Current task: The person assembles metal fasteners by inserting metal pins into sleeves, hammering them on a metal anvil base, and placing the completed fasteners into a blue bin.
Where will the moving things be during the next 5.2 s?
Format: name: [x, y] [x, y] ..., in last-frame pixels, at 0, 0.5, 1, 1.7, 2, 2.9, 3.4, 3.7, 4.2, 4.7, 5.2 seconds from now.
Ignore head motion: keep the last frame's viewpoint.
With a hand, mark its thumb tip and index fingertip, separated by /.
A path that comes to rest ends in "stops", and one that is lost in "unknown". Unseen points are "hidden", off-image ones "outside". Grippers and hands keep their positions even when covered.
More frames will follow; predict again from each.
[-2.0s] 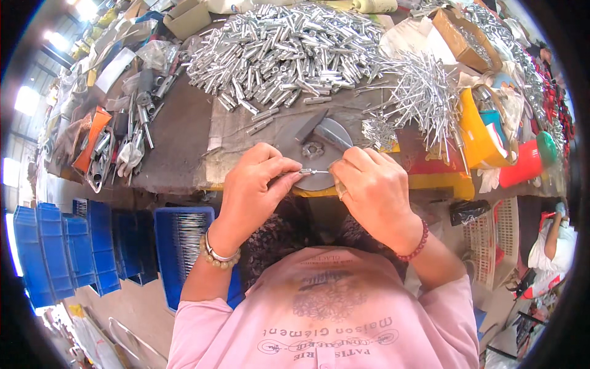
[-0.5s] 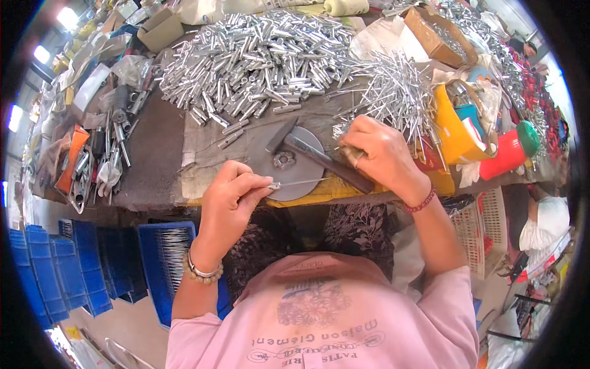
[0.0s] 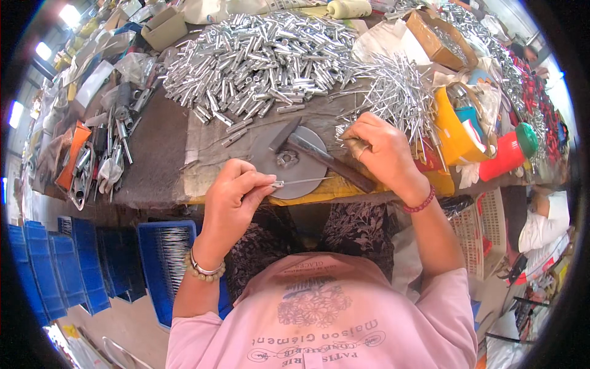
dark-handled hammer: [318, 155] [318, 155] [318, 155] [318, 155] [318, 155] [310, 190] [312, 186] [326, 163] [318, 152] stops
silver metal sleeve: [272, 184] [273, 185] [277, 183] [277, 183] [278, 182] [273, 182] [276, 184] [275, 182] [276, 185] [280, 188] [213, 197]
long thin metal pin: [307, 180] [307, 180] [311, 179] [307, 179] [308, 179] [316, 177] [311, 174] [310, 178] [302, 190] [296, 219] [238, 226]
left hand: [267, 191]/[269, 179] [272, 189]/[270, 179] [270, 187]/[272, 177] [273, 187]/[272, 179] [274, 187]/[272, 179] [272, 186]/[273, 174] [273, 188]/[272, 179] [270, 189]/[272, 178] [269, 189]/[273, 176] [270, 201]/[252, 173] [219, 212]/[205, 193]
right hand: [352, 145]/[349, 138] [344, 141]/[339, 134] [337, 128]/[337, 124] [294, 179]/[291, 173] [295, 179]/[294, 175] [339, 208]/[315, 193] [347, 200]/[331, 178] [345, 190]/[326, 164] [322, 199]/[322, 193] [300, 240]/[301, 227] [315, 213]/[310, 197]

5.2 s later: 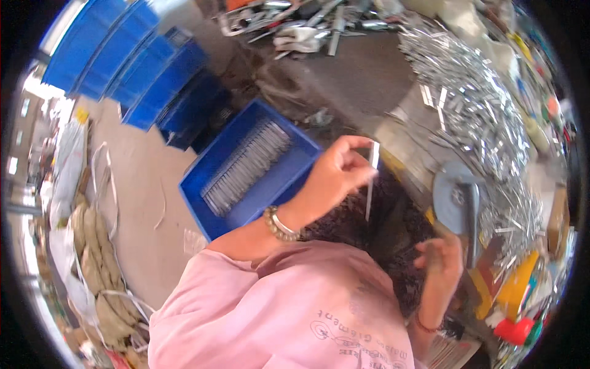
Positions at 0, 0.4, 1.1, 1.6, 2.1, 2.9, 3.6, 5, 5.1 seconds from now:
silver metal sleeve: [374, 156] [238, 157] hidden hidden hidden hidden hidden hidden hidden
silver metal sleeve: [441, 142] [441, 142] [441, 142] [445, 137] [422, 125] [437, 182] [443, 197] [436, 195] [437, 195]
left hand: [371, 172]/[366, 145] [246, 160]/[241, 154] [242, 116]/[238, 117] [430, 136]/[438, 129] [410, 128]/[420, 114] [428, 184]/[434, 175] [428, 192]/[430, 188] [419, 189]/[430, 185] [423, 190]/[431, 185]
right hand: [428, 245]/[433, 230] [442, 235]/[447, 221] [431, 245]/[436, 232] [465, 242]/[471, 238] [476, 198]/[479, 194] [484, 202]/[491, 194] [448, 229]/[450, 228] [445, 213]/[448, 210] [443, 221]/[446, 220]

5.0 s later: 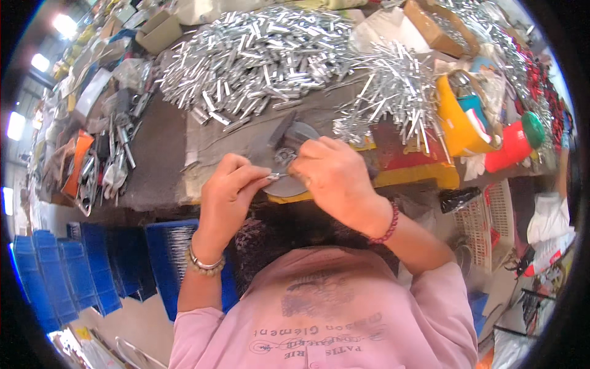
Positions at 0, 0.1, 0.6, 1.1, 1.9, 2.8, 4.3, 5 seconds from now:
dark-handled hammer: [301, 137] [301, 137] [301, 137] [301, 137] [301, 137] [317, 159] [313, 148] [313, 148]
silver metal sleeve: [269, 177] [268, 178] [269, 177] [273, 176] [277, 174] [278, 173] [272, 189] [186, 268]
long thin metal pin: [286, 173] [285, 175] [303, 171] [306, 170] [306, 170] [306, 169] [284, 222] hidden
left hand: [261, 183]/[264, 172] [264, 181]/[264, 172] [262, 183]/[265, 172] [267, 183]/[267, 172] [270, 181]/[269, 171] [270, 180]/[267, 171] [273, 209]/[256, 182] [190, 265]/[183, 266]
right hand: [302, 174]/[300, 170] [301, 185]/[300, 183] [381, 150]/[378, 140] [379, 152]/[378, 142] [291, 169]/[268, 143] [343, 177]/[323, 151] [290, 242]/[285, 231] [294, 230]/[291, 219]

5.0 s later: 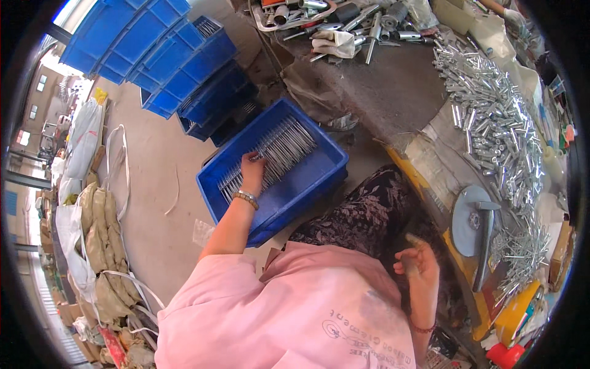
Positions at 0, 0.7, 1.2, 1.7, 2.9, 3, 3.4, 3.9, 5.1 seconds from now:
silver metal sleeve: [469, 142] [469, 142] [465, 138] [465, 205] [453, 216] [453, 216] [454, 218] stops
left hand: [265, 160]/[257, 153] [273, 100]/[273, 100] [456, 139]/[463, 138] [454, 204]/[460, 199] [445, 218]/[452, 212] [444, 218]/[452, 212] [444, 219]/[452, 214] [442, 214]/[452, 212] [447, 218]/[457, 215]
right hand: [405, 254]/[407, 243] [399, 256]/[400, 240] [427, 279]/[435, 264] [499, 250]/[498, 252] [466, 251]/[467, 249] [466, 251]/[466, 248] [463, 247]/[463, 244] [486, 275]/[491, 271] [466, 228]/[480, 211]

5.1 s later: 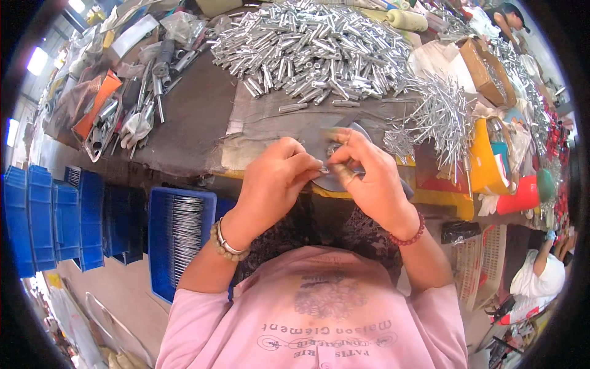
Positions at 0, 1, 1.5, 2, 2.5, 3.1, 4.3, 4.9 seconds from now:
dark-handled hammer: [359, 132] [368, 156] [358, 172] [366, 151] stops
silver metal sleeve: [319, 170] [317, 169] [317, 170] [317, 174] [311, 177] [187, 227] hidden hidden
long thin metal pin: [350, 173] [349, 171] [341, 169] [335, 188] [320, 210] [207, 236] hidden hidden
left hand: [312, 173]/[316, 164] [310, 173]/[312, 162] [311, 172]/[312, 164] [314, 178]/[318, 165] [306, 192]/[293, 162] [192, 229]/[179, 225] [156, 162]/[150, 155] [286, 113]/[284, 104]
right hand: [338, 164]/[332, 140] [380, 172]/[377, 144] [370, 195]/[361, 173] [350, 206]/[356, 195] [322, 229]/[322, 217] [317, 222]/[309, 202] [347, 358]/outside [383, 213]/[382, 209]

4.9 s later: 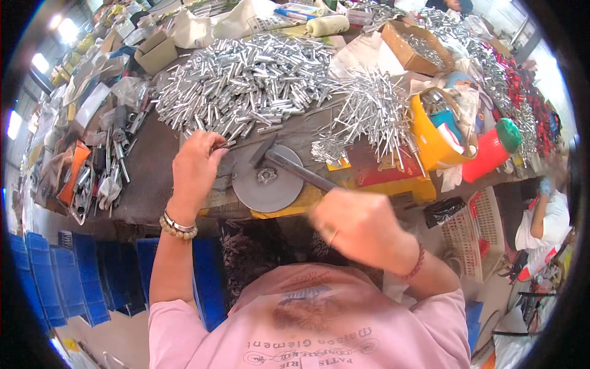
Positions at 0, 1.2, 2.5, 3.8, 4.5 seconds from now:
silver metal sleeve: [224, 145] [253, 191] [260, 195] stops
left hand: [225, 151]/[222, 143] [258, 198]/[256, 188] stops
right hand: [322, 220]/[320, 217] [356, 140]/[354, 139] [297, 195]/[295, 192] [364, 163]/[362, 158] [356, 156]/[354, 151]

